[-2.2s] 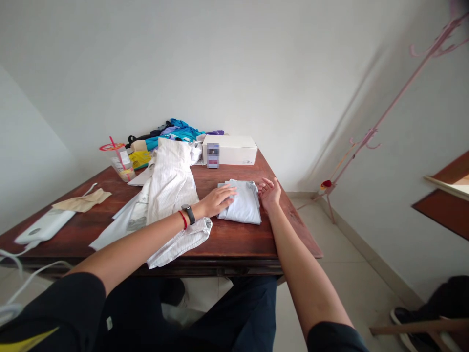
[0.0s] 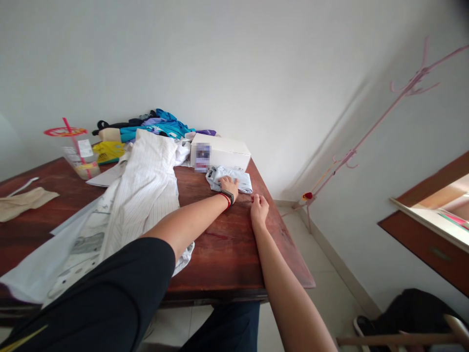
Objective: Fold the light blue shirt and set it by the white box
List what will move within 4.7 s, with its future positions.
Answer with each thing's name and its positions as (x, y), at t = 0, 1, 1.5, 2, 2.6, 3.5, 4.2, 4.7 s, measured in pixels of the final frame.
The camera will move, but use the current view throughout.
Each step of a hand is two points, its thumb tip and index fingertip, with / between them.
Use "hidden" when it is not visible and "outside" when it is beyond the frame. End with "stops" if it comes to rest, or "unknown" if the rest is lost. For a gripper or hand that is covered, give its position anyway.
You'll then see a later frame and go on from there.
white pinstriped shirt: (148, 196) (148, 196) (124, 215) (127, 219) (123, 222) (140, 220) (172, 233) (154, 231)
left hand: (236, 188)/(236, 180) (169, 180)/(164, 167) (150, 179)/(143, 161) (140, 173)/(128, 162) (144, 179)/(150, 162) (161, 179)/(156, 162) (179, 232)/(201, 208) (179, 199)/(189, 187)
right hand: (257, 195)/(251, 198) (253, 195)/(250, 199) (258, 196)/(257, 199) (250, 196)/(250, 201) (246, 195)/(246, 203) (245, 200)/(241, 206) (228, 203)/(223, 201) (215, 201)/(203, 200)

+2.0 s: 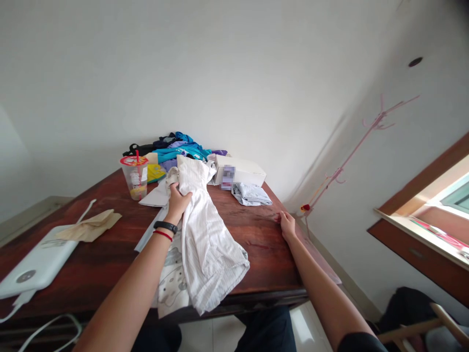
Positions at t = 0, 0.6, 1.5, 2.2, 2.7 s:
white pinstriped shirt: (205, 233) (209, 235) (223, 232) (251, 241) (242, 240)
left hand: (190, 193)/(177, 183) (197, 198)/(199, 183) (212, 198)/(201, 183) (247, 241)/(252, 221) (240, 214)/(237, 204)
right hand: (279, 210)/(278, 215) (276, 210)/(275, 216) (272, 214)/(269, 219) (267, 217)/(260, 215) (266, 215)/(252, 215)

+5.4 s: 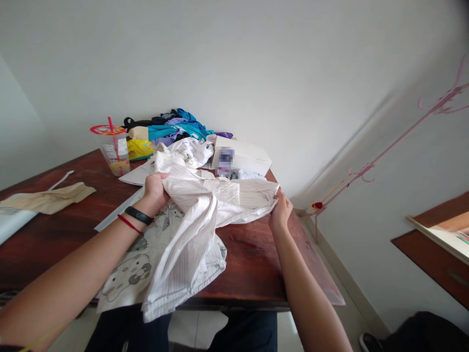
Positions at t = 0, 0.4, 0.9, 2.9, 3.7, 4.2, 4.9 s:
white pinstriped shirt: (204, 219) (206, 222) (206, 231) (213, 221) (217, 216) (206, 315) (204, 280)
left hand: (171, 171)/(171, 169) (190, 181)/(193, 168) (215, 225)/(226, 223) (184, 173)/(183, 176) (174, 177)/(177, 178) (76, 309)/(96, 292) (168, 310)/(181, 293)
right hand: (280, 190)/(278, 202) (269, 193)/(267, 201) (233, 214)/(232, 216) (229, 221)/(230, 224) (232, 251)/(227, 246) outside/(349, 302) (338, 350)/(324, 336)

